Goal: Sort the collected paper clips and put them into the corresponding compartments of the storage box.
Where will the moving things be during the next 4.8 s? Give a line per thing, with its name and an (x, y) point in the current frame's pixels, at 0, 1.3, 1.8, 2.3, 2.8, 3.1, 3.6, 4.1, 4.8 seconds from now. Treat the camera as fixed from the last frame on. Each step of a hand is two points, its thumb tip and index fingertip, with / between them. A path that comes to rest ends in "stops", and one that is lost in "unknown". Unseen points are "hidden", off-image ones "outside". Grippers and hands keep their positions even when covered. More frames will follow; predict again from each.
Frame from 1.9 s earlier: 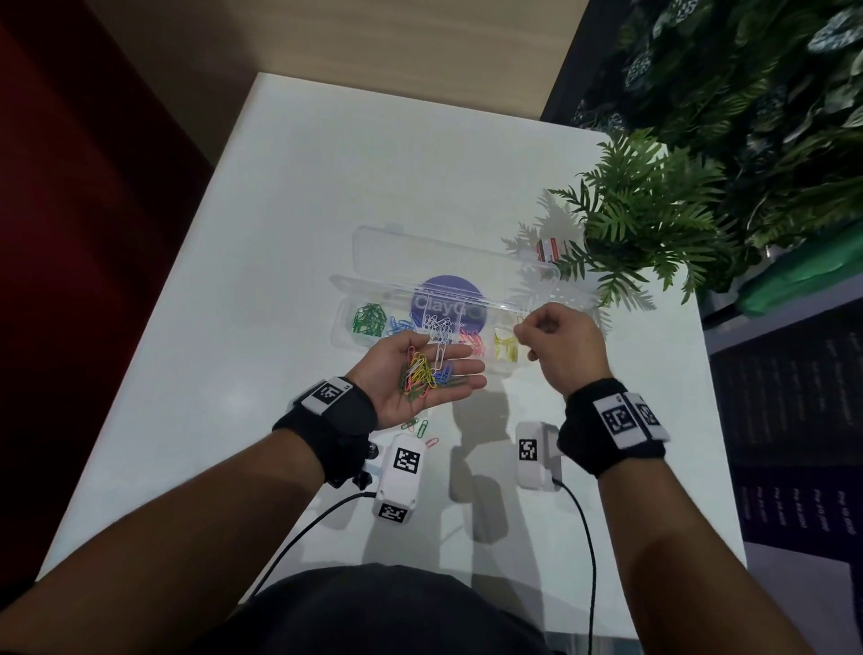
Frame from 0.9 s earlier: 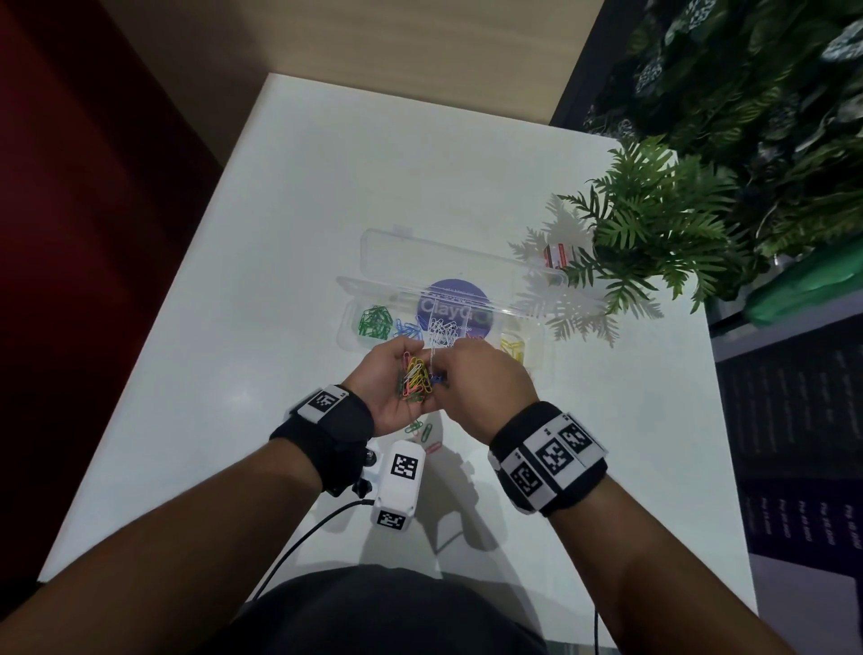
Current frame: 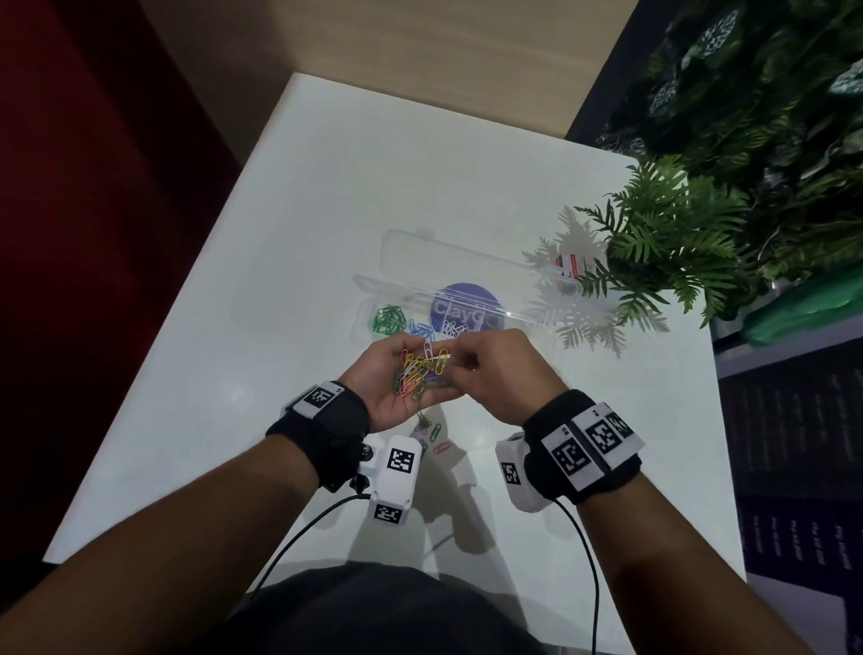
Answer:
bunch of coloured paper clips: (419, 371) (371, 368) (389, 376) (407, 371) (412, 367) (413, 375) (412, 378) (417, 387) (424, 384)
yellow paper clip: hidden hidden (413, 354) (521, 330) hidden hidden hidden hidden hidden
left hand: (427, 343)/(465, 351) (384, 339)/(392, 346) (415, 341)/(430, 346) (411, 332)/(448, 356) (405, 323)/(458, 349) (404, 321)/(455, 356) (413, 331)/(459, 357) (414, 328)/(463, 361) (431, 340)/(467, 361)
right hand: (454, 366)/(456, 372) (429, 317)/(423, 315) (406, 364)/(417, 355) (523, 334)/(514, 327) (436, 355)/(430, 348) (432, 366)/(428, 364) (442, 365)/(455, 368) (433, 371)/(417, 372) (442, 365)/(427, 361)

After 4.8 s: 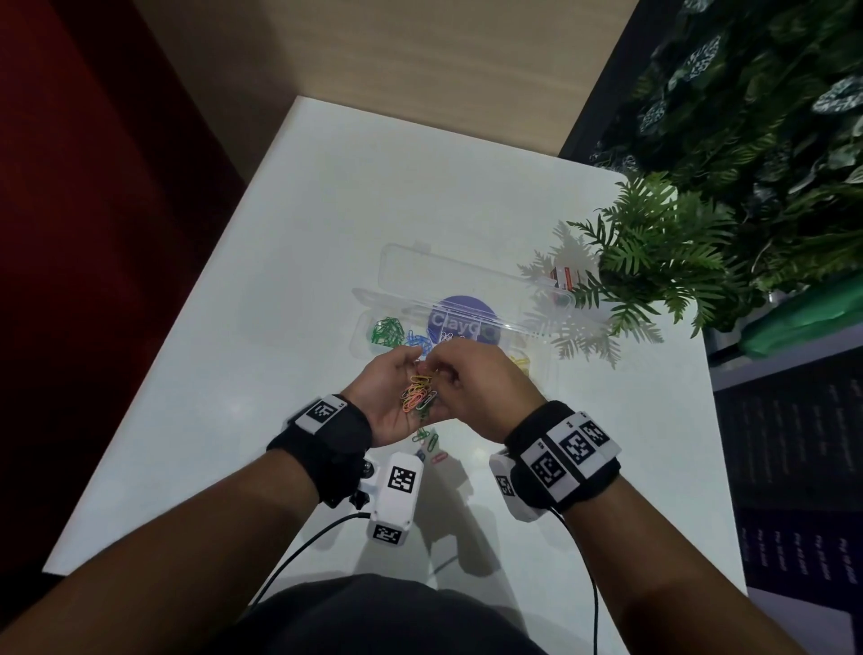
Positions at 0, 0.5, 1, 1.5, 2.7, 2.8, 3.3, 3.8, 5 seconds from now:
bunch of coloured paper clips: (419, 393) (415, 394) (413, 388) (387, 373) (397, 390) (399, 387) (408, 374) hidden (418, 374)
left hand: (427, 351)/(461, 370) (428, 352)/(448, 370) (417, 347)/(458, 366) (386, 335)/(428, 347) (403, 336)/(437, 353) (405, 336)/(439, 354) (406, 332)/(448, 347) (398, 326)/(428, 348) (421, 341)/(459, 351)
right hand: (437, 375)/(422, 371) (428, 378)/(424, 380) (445, 353)/(442, 359) (523, 343)/(521, 350) (408, 389)/(396, 395) (404, 389)/(395, 397) (428, 346)/(420, 336) (397, 378)/(385, 382) (433, 347)/(430, 347)

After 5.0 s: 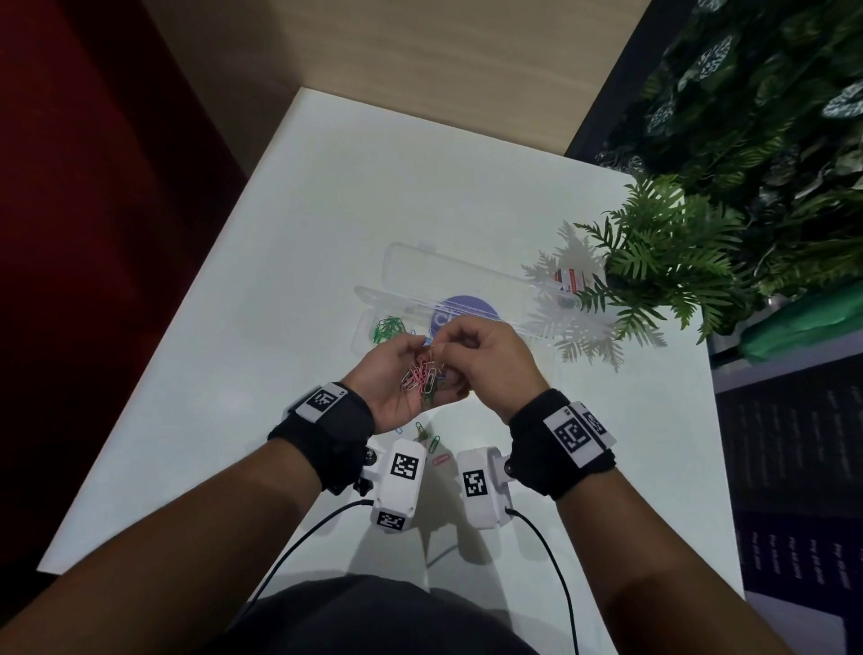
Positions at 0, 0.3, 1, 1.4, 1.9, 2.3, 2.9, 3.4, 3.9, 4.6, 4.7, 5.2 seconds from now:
red paper clip: hidden hidden hidden hidden hidden hidden hidden hidden hidden (442, 363) (439, 358) (507, 337)
left hand: (426, 343)/(464, 355) (427, 338)/(467, 354) (417, 331)/(459, 351) (422, 329)/(472, 352) (417, 325)/(457, 359) (419, 326)/(470, 352) (415, 332)/(459, 357) (415, 328)/(460, 351) (419, 330)/(460, 350) (429, 338)/(465, 352) (432, 338)/(468, 352) (415, 333)/(454, 349)
right hand: (439, 350)/(436, 350) (490, 332)/(490, 330) (551, 347)/(541, 346) (465, 356)/(456, 349) (434, 368)/(429, 362) (441, 367)/(433, 368) (504, 325)/(506, 327) (499, 326)/(495, 327) (434, 382)/(421, 375) (449, 348)/(435, 353) (447, 349)/(437, 356) (515, 328)/(506, 334)

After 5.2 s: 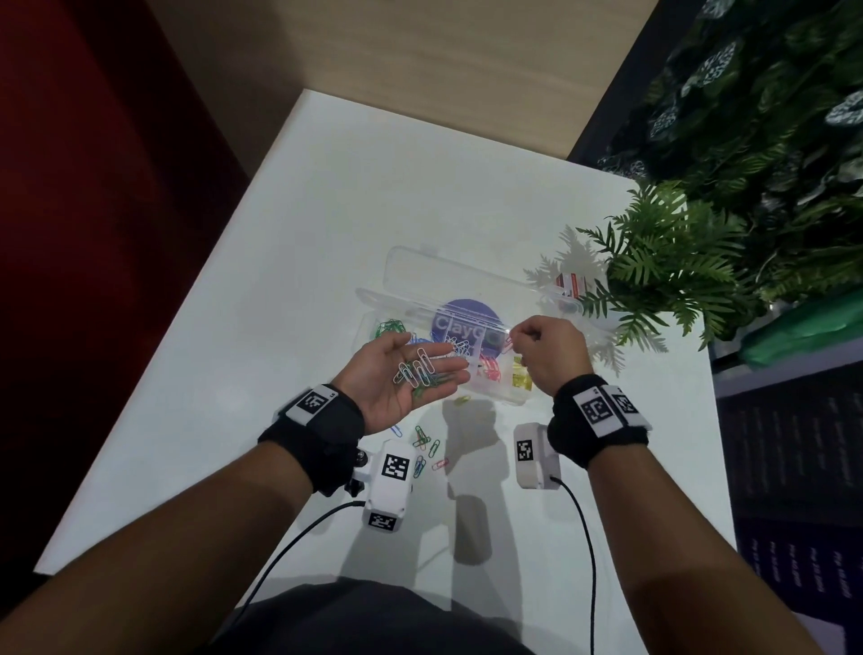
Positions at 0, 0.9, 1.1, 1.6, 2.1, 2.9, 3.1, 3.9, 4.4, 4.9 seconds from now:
bunch of coloured paper clips: (415, 371) (428, 371) (427, 373) (411, 366) (389, 373) (317, 351) (330, 346) (397, 364) (405, 365) (409, 369)
left hand: (416, 337)/(455, 353) (426, 338)/(471, 352) (425, 341)/(470, 357) (402, 335)/(445, 350) (387, 339)/(430, 351) (311, 321)/(351, 329) (322, 317)/(363, 326) (385, 314)/(433, 342) (394, 316)/(443, 341) (399, 321)/(443, 346)
right hand: (517, 332)/(508, 338) (460, 375)/(450, 373) (465, 378)/(437, 362) (423, 393)/(414, 396) (410, 368)/(402, 374) (394, 323)/(382, 320) (395, 322)/(389, 320) (420, 336)/(409, 339) (425, 362)/(418, 360) (427, 363)/(409, 350)

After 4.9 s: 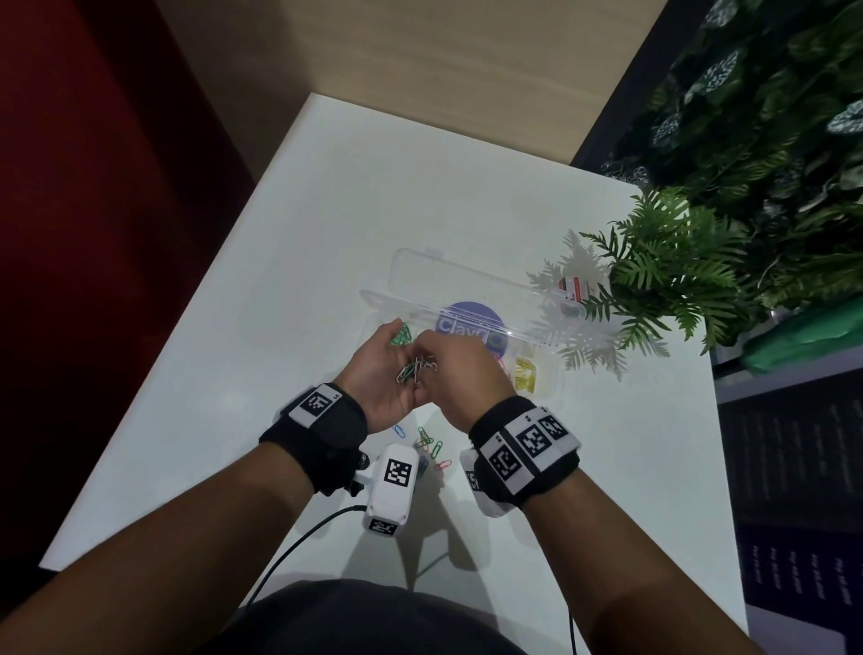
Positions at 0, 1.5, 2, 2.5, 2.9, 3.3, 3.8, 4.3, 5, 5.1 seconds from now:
white paper clip: hidden hidden (433, 361) (442, 358) (446, 355) (457, 354) (455, 355) stops
left hand: (404, 322)/(447, 347) (399, 314)/(445, 347) (418, 327)/(454, 354) (431, 343)/(452, 355) (435, 361)/(438, 352) (441, 368)/(450, 365) (439, 362)/(442, 354) (444, 362)/(456, 353) (438, 354)/(434, 356) (437, 359)/(434, 360)
right hand: (432, 364)/(413, 351) (424, 353)/(425, 356) (441, 346)/(433, 349) (451, 343)/(445, 339) (468, 338)/(458, 332) (480, 347)/(459, 342) (468, 362)/(463, 360) (453, 370)/(460, 375) (467, 369)/(464, 371) (474, 364)/(469, 365)

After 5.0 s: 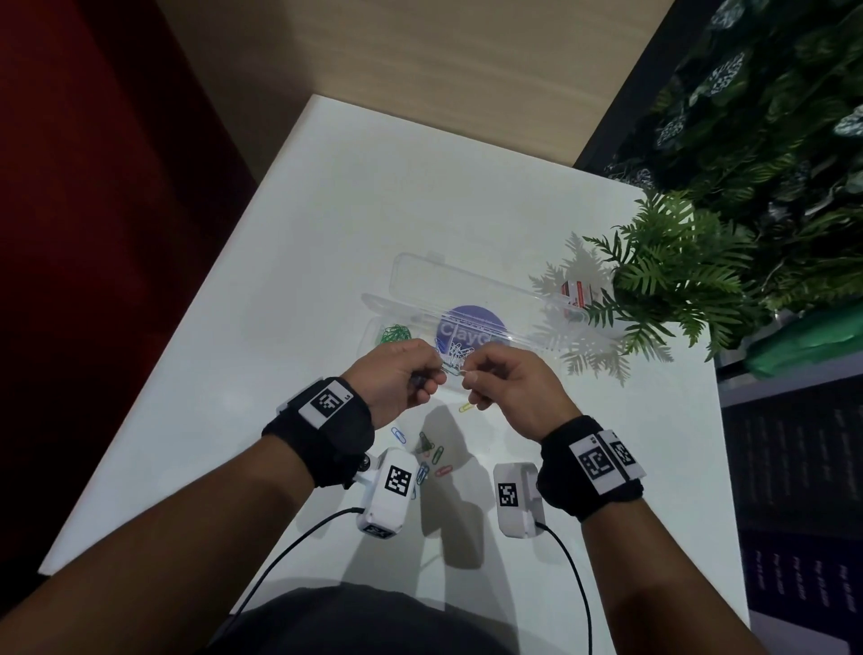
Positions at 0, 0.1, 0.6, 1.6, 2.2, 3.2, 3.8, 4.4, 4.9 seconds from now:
white paper clip: (454, 371) (456, 367) (453, 362) (476, 349) (464, 348) (456, 358) (458, 355) (470, 339) (465, 354)
left hand: (439, 361)/(435, 363) (439, 366)/(436, 367) (445, 356)/(446, 360) (444, 353)/(442, 360) (446, 355)/(444, 360) (438, 368)/(432, 370) (450, 341)/(444, 357) (462, 345)/(454, 358) (458, 360)/(452, 373)
right hand: (469, 377)/(466, 378) (476, 371)/(471, 372) (462, 362)/(462, 366) (476, 359)/(481, 350) (481, 358)/(476, 352) (476, 363)/(484, 366) (473, 353)/(478, 359) (484, 341)/(490, 344) (476, 353)/(477, 356)

